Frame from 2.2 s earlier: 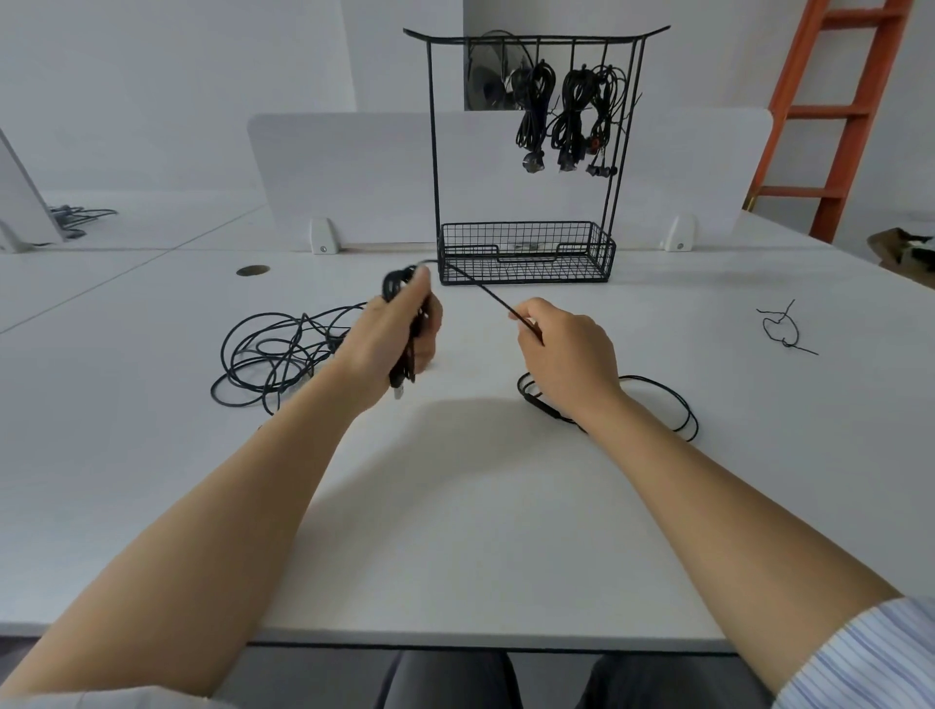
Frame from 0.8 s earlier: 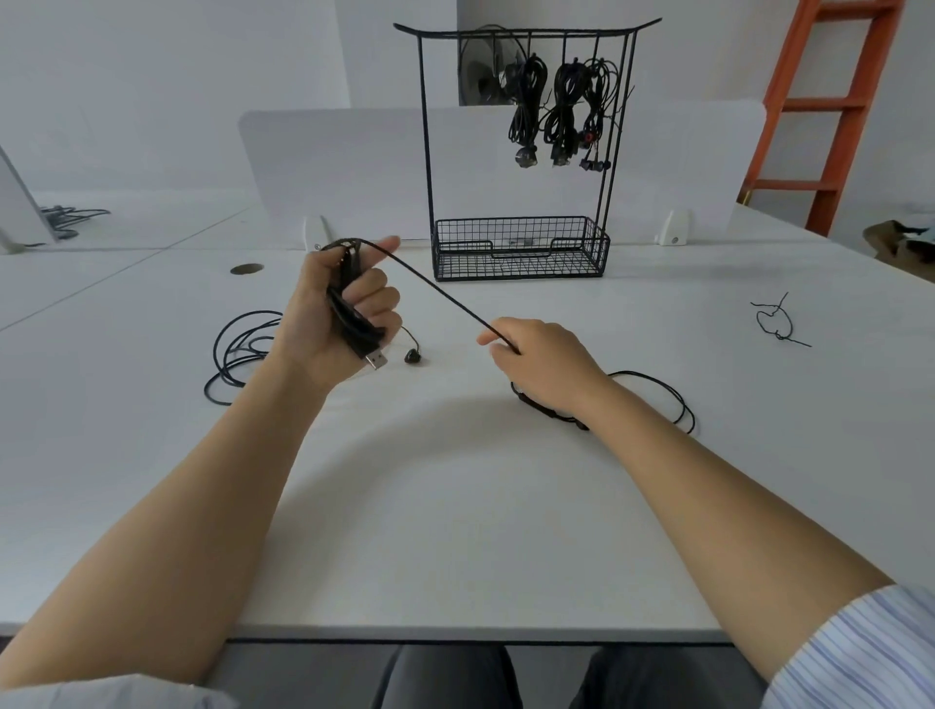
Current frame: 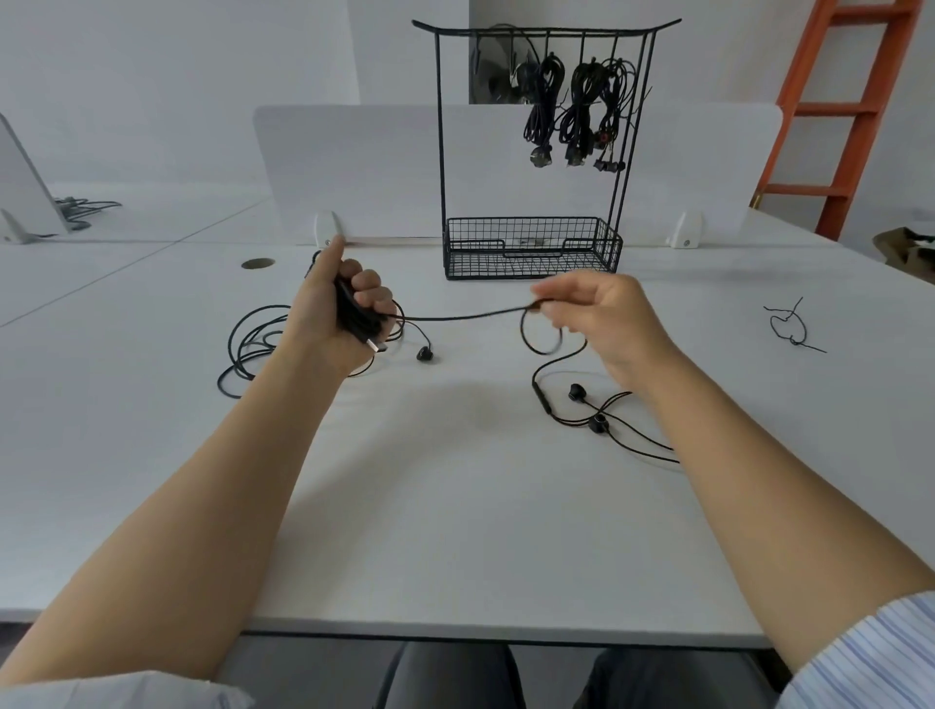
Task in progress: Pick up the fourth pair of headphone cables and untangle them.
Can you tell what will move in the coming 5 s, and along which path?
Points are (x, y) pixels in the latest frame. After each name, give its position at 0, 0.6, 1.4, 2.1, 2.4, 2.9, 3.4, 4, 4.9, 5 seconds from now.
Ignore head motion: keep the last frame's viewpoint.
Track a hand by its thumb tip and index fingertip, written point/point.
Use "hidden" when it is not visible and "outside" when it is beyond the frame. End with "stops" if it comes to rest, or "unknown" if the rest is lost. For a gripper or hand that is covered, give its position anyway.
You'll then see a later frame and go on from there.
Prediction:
black USB earphones: (351, 307) (349, 297) (371, 302) (432, 374) (438, 387) (412, 317) (374, 313) (428, 373) (406, 317) (405, 314)
left hand: (343, 234)/(344, 278) (333, 217)/(339, 267) (373, 223)/(372, 274) (511, 368)/(460, 378) (514, 365)/(464, 393) (399, 246)/(458, 269) (372, 226)/(372, 286) (500, 370)/(450, 384) (407, 246)/(442, 290) (399, 245)/(415, 296)
right hand: (538, 306)/(532, 294) (615, 282)/(611, 298) (468, 346)/(490, 361) (508, 330)/(517, 341) (530, 321)/(523, 324) (513, 313)/(512, 327) (546, 321)/(531, 330) (508, 319)/(496, 314) (461, 353)/(476, 372) (463, 348)/(472, 366)

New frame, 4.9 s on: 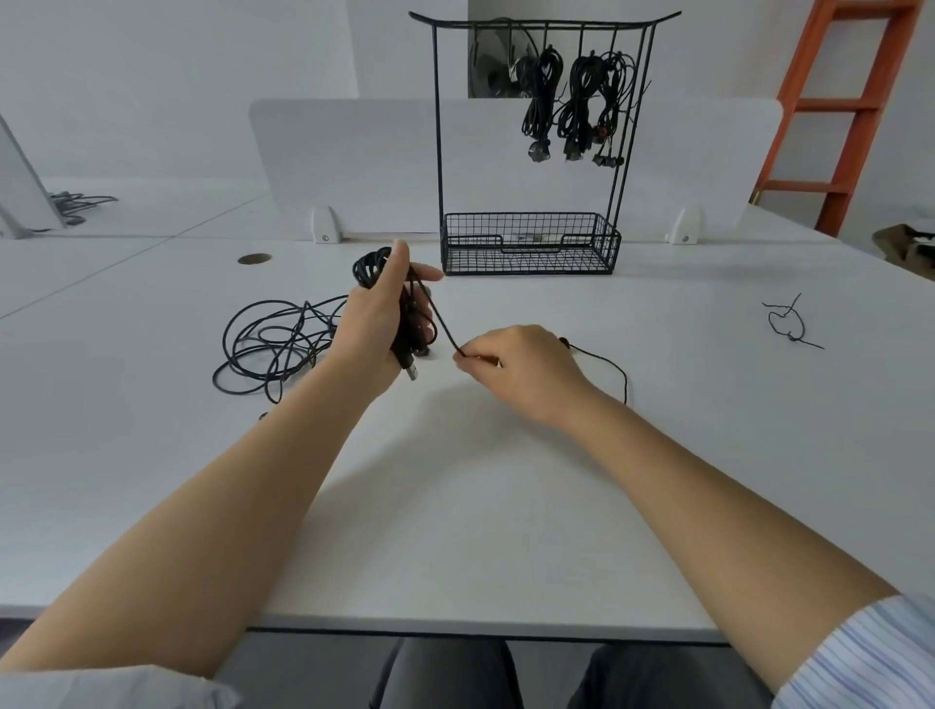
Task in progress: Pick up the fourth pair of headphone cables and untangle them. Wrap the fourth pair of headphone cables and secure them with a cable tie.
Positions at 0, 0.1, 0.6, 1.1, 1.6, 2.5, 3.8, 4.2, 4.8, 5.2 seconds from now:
black USB earphones: (402, 313) (401, 309) (384, 323) (431, 359) (420, 331) (380, 333) (409, 329) (425, 329) (414, 323) (415, 332)
left hand: (403, 241)/(438, 285) (395, 240)/(411, 291) (424, 258)/(404, 299) (494, 376)/(425, 388) (458, 267)/(461, 325) (423, 284)/(401, 316) (434, 257)/(470, 300) (447, 258)/(492, 290) (430, 264)/(425, 295) (428, 262)/(418, 302)
right hand: (458, 349)/(472, 368) (460, 344)/(469, 362) (516, 317)/(509, 321) (503, 317)/(493, 315) (501, 315)/(503, 333) (531, 331)/(539, 343) (501, 310)/(502, 322) (475, 336)/(475, 356) (463, 326)/(482, 361) (605, 314)/(598, 338)

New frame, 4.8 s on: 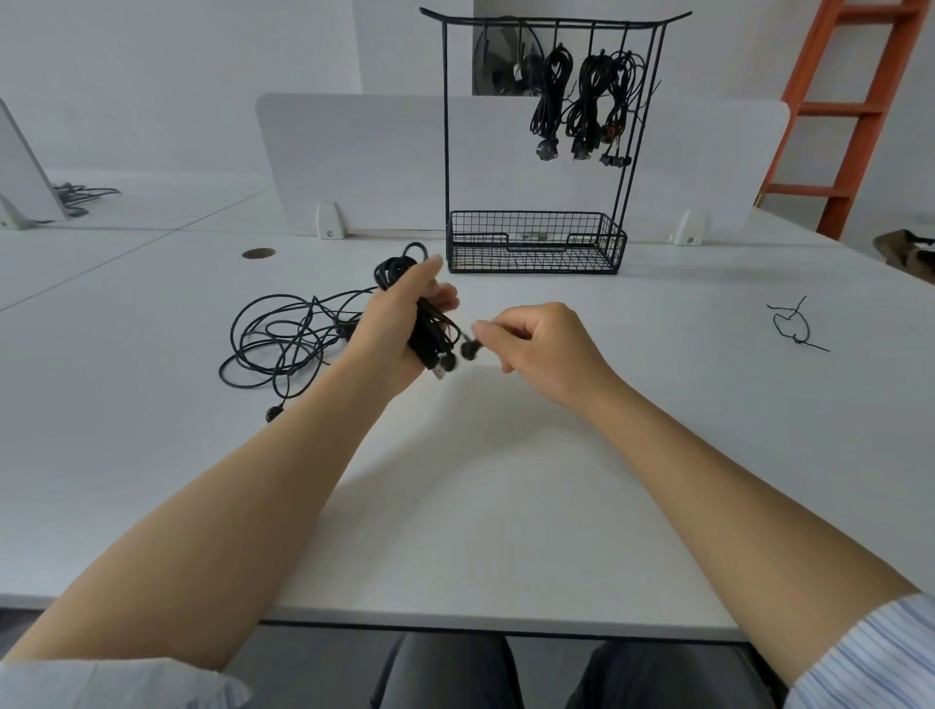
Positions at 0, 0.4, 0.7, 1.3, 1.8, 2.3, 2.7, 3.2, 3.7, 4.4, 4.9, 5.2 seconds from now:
black USB earphones: (424, 319) (424, 328) (440, 343) (445, 349) (448, 351) (449, 351) (464, 355) (480, 369) (493, 382) (525, 354) (505, 325) (483, 307)
black twist tie: (783, 325) (783, 325) (781, 325) (778, 326) (779, 332) (733, 328) (670, 271) (569, 186) (445, 222) (506, 212) (486, 288) (484, 290)
left hand: (440, 260)/(435, 291) (438, 259)/(428, 298) (469, 291)/(447, 317) (476, 302)/(457, 322) (481, 305)/(461, 324) (484, 306)/(462, 326) (516, 339)/(483, 339) (523, 348)/(540, 360) (554, 390)/(565, 387) (567, 395)/(509, 379) (536, 348)/(496, 365) (505, 330)/(487, 338)
right hand: (473, 323)/(492, 358) (612, 313)/(605, 337) (746, 316)/(755, 307) (825, 337)/(820, 336) (818, 346)/(807, 341) (796, 330)/(761, 309) (720, 253)/(692, 253) (573, 241)/(573, 247) (464, 260)/(472, 280) (512, 260)/(513, 279) (516, 318)/(532, 324) (496, 329)/(486, 316)

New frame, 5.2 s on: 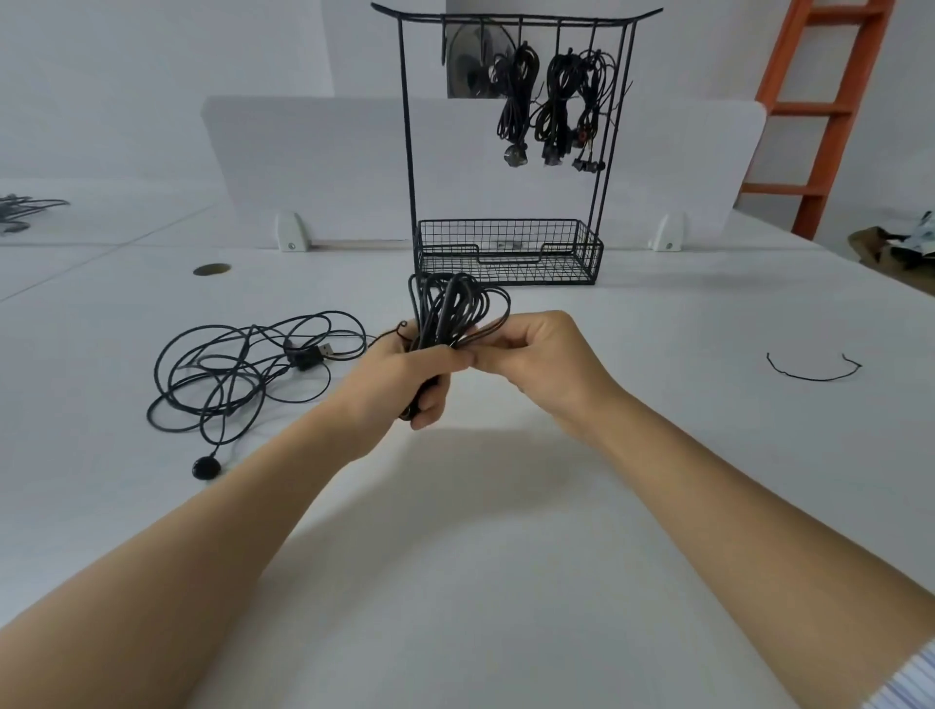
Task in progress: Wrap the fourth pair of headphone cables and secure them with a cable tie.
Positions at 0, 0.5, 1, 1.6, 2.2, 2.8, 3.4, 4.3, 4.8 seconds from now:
black USB earphones: (441, 336) (422, 342) (440, 340) (429, 343) (441, 346) (447, 318) (449, 364) (451, 310) (446, 319)
black twist tie: (424, 333) (436, 358) (432, 363) (453, 354) (453, 349) (479, 340) (462, 336) (469, 325) (455, 334)
left hand: (466, 362)/(447, 371) (432, 365)/(436, 374) (428, 380)/(442, 388) (447, 389)/(446, 375) (451, 311)/(444, 372) (479, 323)/(466, 341) (464, 325)/(490, 365) (411, 315)/(436, 279) (419, 276)/(485, 310)
right hand: (457, 358)/(446, 344) (446, 360)/(454, 382) (409, 369)/(445, 408) (454, 361)/(463, 381) (459, 352)/(454, 360) (463, 341)/(467, 356) (467, 334)/(473, 339) (492, 297)/(483, 311) (498, 302)/(485, 302)

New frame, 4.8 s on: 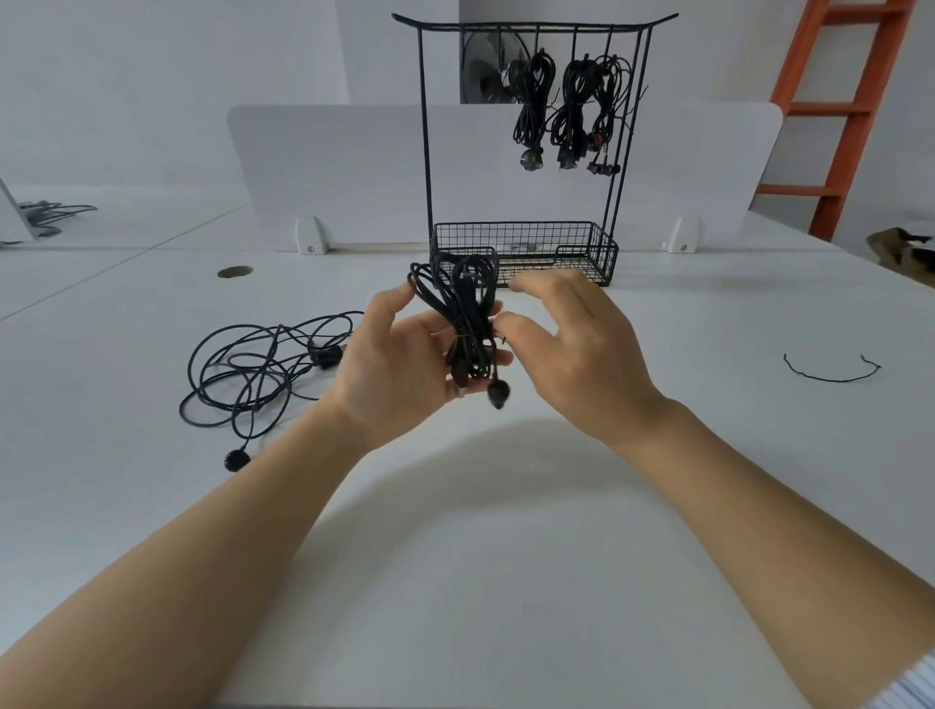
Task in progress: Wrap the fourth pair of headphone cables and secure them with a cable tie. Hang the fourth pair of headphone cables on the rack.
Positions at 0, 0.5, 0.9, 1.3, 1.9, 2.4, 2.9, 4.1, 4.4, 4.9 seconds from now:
black USB earphones: (467, 319) (497, 352) (494, 334) (483, 318) (463, 347) (492, 369) (490, 375) (494, 213) (512, 90) (499, 91)
black twist tie: (476, 333) (517, 349) (533, 322) (521, 325) (483, 363) (516, 393) (511, 401) (496, 233) (512, 112) (499, 107)
left hand: (444, 277)/(505, 310) (488, 353)/(502, 327) (486, 351)/(481, 276) (484, 331)/(469, 288) (451, 312)/(453, 284) (498, 349)/(495, 307) (492, 344)/(487, 309) (487, 169)/(498, 157) (513, 43)/(522, 37) (493, 45)/(506, 41)
right hand: (517, 303)/(506, 303) (514, 351)/(507, 363) (521, 326)/(519, 331) (517, 325)/(518, 337) (502, 320)/(497, 350) (485, 331)/(491, 340) (485, 352)/(495, 357) (564, 342)/(559, 324) stops

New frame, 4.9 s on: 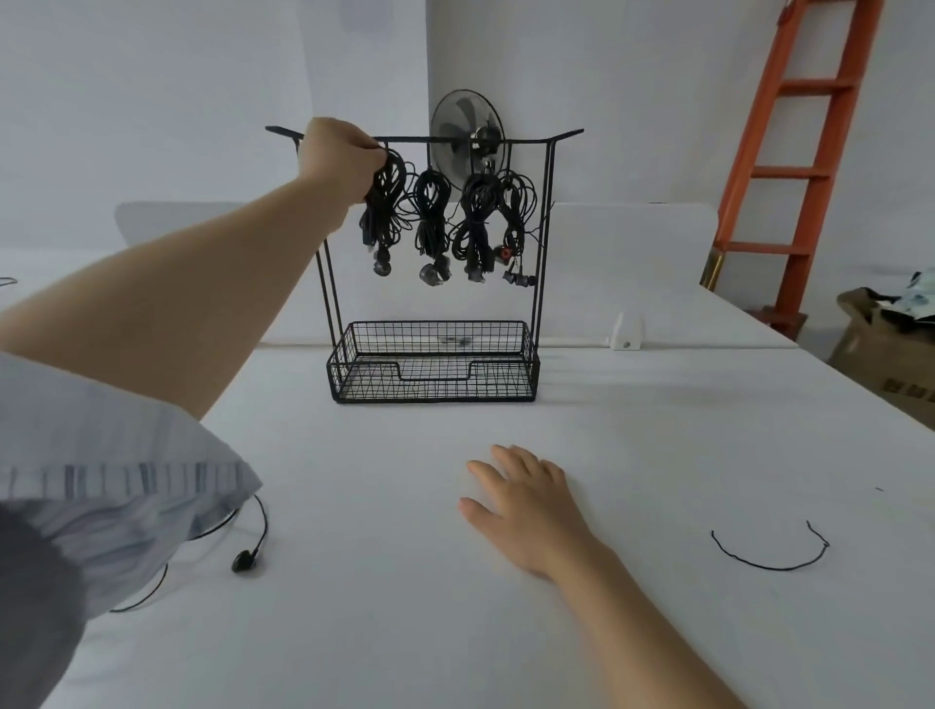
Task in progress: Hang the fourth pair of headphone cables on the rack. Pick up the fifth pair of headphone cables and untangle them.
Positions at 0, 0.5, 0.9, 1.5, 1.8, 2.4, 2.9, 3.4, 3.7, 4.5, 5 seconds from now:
black USB earphones: (386, 205) (395, 205) (383, 201) (369, 201) (372, 206) (396, 223) (383, 220) stops
black USB earphones: (234, 541) (234, 541) (234, 541) (234, 541) (234, 541) (234, 541) (234, 541) (234, 541) (104, 628) (216, 642) (247, 588)
black twist tie: (389, 221) (397, 220) (382, 212) (366, 212) (371, 218) (379, 228) (386, 236) stops
left hand: (376, 158)/(387, 156) (367, 152)/(387, 150) (370, 146)/(389, 151) (382, 134)/(396, 142) (362, 148)/(391, 155) (370, 192)/(378, 192) (378, 323)/(377, 262) (217, 533)/(174, 474) (256, 536)/(255, 494) (194, 454)/(202, 471) (24, 459)/(22, 471)
right hand: (461, 491)/(468, 459) (460, 490)/(467, 462) (459, 492)/(468, 462) (460, 490)/(468, 459) (459, 491)/(467, 460) (459, 490)/(468, 459) (460, 490)/(465, 458) (466, 500)/(475, 464) (404, 570)/(420, 502) (628, 465)/(561, 481) (565, 489)/(565, 431)

